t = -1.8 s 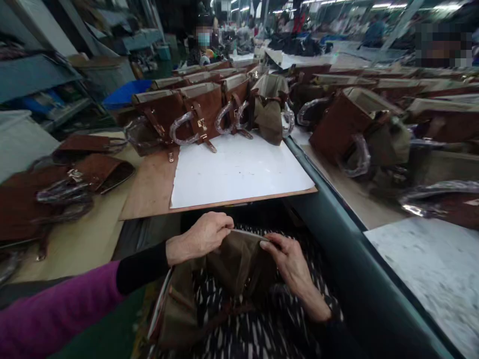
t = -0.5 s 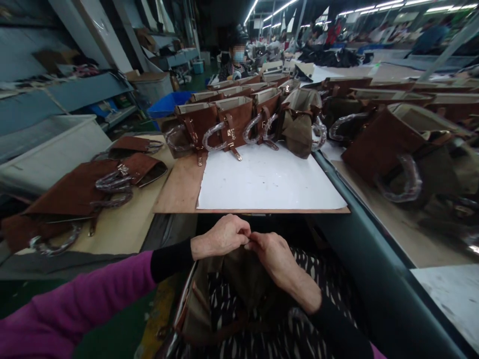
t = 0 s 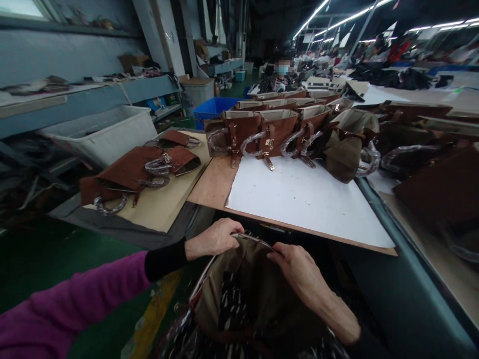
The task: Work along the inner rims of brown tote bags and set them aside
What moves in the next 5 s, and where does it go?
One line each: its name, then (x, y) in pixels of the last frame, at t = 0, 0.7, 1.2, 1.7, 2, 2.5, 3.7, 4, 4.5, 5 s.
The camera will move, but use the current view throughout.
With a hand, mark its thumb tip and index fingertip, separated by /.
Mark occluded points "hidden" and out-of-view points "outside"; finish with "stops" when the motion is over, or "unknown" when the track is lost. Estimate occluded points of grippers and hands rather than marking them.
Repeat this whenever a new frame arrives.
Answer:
brown tote bag with olive lining: (245, 291) (245, 294) (244, 296) (249, 275) (252, 284) stops
left hand: (236, 246)/(244, 243) (240, 248)/(248, 248) (240, 260)/(243, 240) (211, 243)/(221, 233) (216, 249)/(225, 239) (222, 235)/(226, 235) (253, 235)/(247, 241) stops
right hand: (274, 254)/(275, 266) (263, 244)/(261, 253) (248, 242)/(242, 248) (255, 234)/(252, 238) (261, 240)/(259, 245) (262, 241)/(261, 244) (261, 244)/(258, 244) (262, 241)/(259, 242) (263, 236)/(269, 243) (266, 242)/(264, 247)

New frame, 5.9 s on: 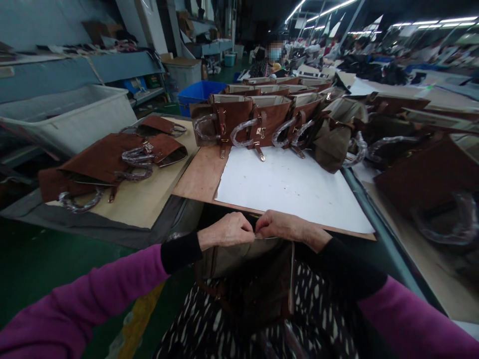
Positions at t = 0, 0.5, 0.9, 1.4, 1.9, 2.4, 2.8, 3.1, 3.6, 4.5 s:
left hand: (250, 238)/(245, 244) (250, 237)/(245, 244) (253, 240)/(247, 248) (248, 235)/(241, 241) (251, 235)/(244, 241) (251, 232)/(243, 237) (252, 234)/(245, 239) (248, 231)/(244, 237) stops
right hand: (262, 238)/(261, 244) (269, 237)/(263, 244) (266, 242)/(261, 245) (267, 231)/(258, 232) (270, 241)/(262, 240) (270, 237)/(265, 243) (269, 242)/(268, 252) (266, 234)/(261, 240) stops

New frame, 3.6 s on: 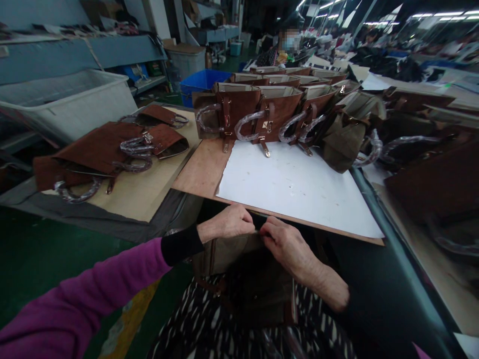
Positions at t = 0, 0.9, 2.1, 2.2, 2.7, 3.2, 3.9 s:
left hand: (252, 231)/(245, 236) (250, 228)/(248, 237) (252, 234)/(251, 237) (252, 233)/(251, 236) (248, 238)/(244, 240) (218, 236)/(224, 238) (210, 237)/(215, 234)
right hand: (268, 236)/(262, 242) (268, 235)/(264, 240) (262, 230)/(257, 232) (262, 229)/(257, 233) (257, 234)/(257, 243) (241, 233)/(237, 236) (231, 234)/(228, 242)

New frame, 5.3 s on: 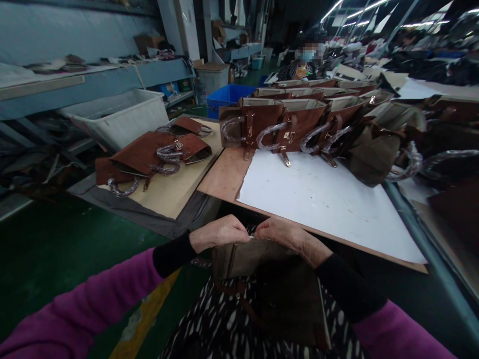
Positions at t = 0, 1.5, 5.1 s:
brown tote bag with olive lining: (268, 289) (265, 286) (200, 252)
left hand: (247, 240)/(242, 249) (252, 235)/(250, 241) (138, 239)/(155, 222)

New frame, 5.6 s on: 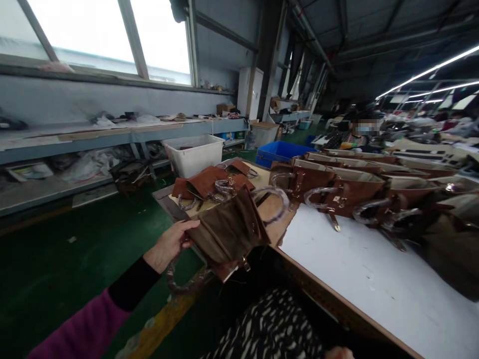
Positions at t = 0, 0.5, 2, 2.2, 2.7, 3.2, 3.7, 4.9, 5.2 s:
brown tote bag with olive lining: (228, 231) (260, 304) (302, 340) (298, 338) (290, 327) (303, 334) (307, 343) (303, 342) (303, 337)
left hand: (202, 223)/(203, 228) (271, 247)/(263, 250) (278, 282)/(295, 281) (275, 274)/(293, 275) (271, 270)/(278, 279) (275, 273)/(290, 276) (322, 327)/(332, 333) (315, 348)/outside (316, 324)/(311, 330)

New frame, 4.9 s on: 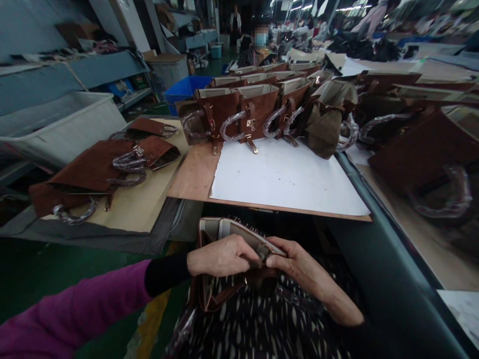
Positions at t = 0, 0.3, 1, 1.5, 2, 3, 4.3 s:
brown tote bag with olive lining: (238, 271) (239, 265) (244, 263) (249, 261) (249, 262) (249, 263) (245, 263)
left hand: (247, 269)/(248, 279) (247, 246)/(244, 254) (233, 225)/(232, 230) (237, 221)/(231, 224) (239, 221)/(239, 225) (239, 223)/(241, 227) (241, 224)/(238, 229)
right hand: (266, 260)/(257, 249) (268, 250)/(258, 242) (278, 247)/(265, 244) (285, 247)/(272, 244) (287, 248)/(277, 249) (283, 246)/(281, 250) (271, 234)/(267, 238)

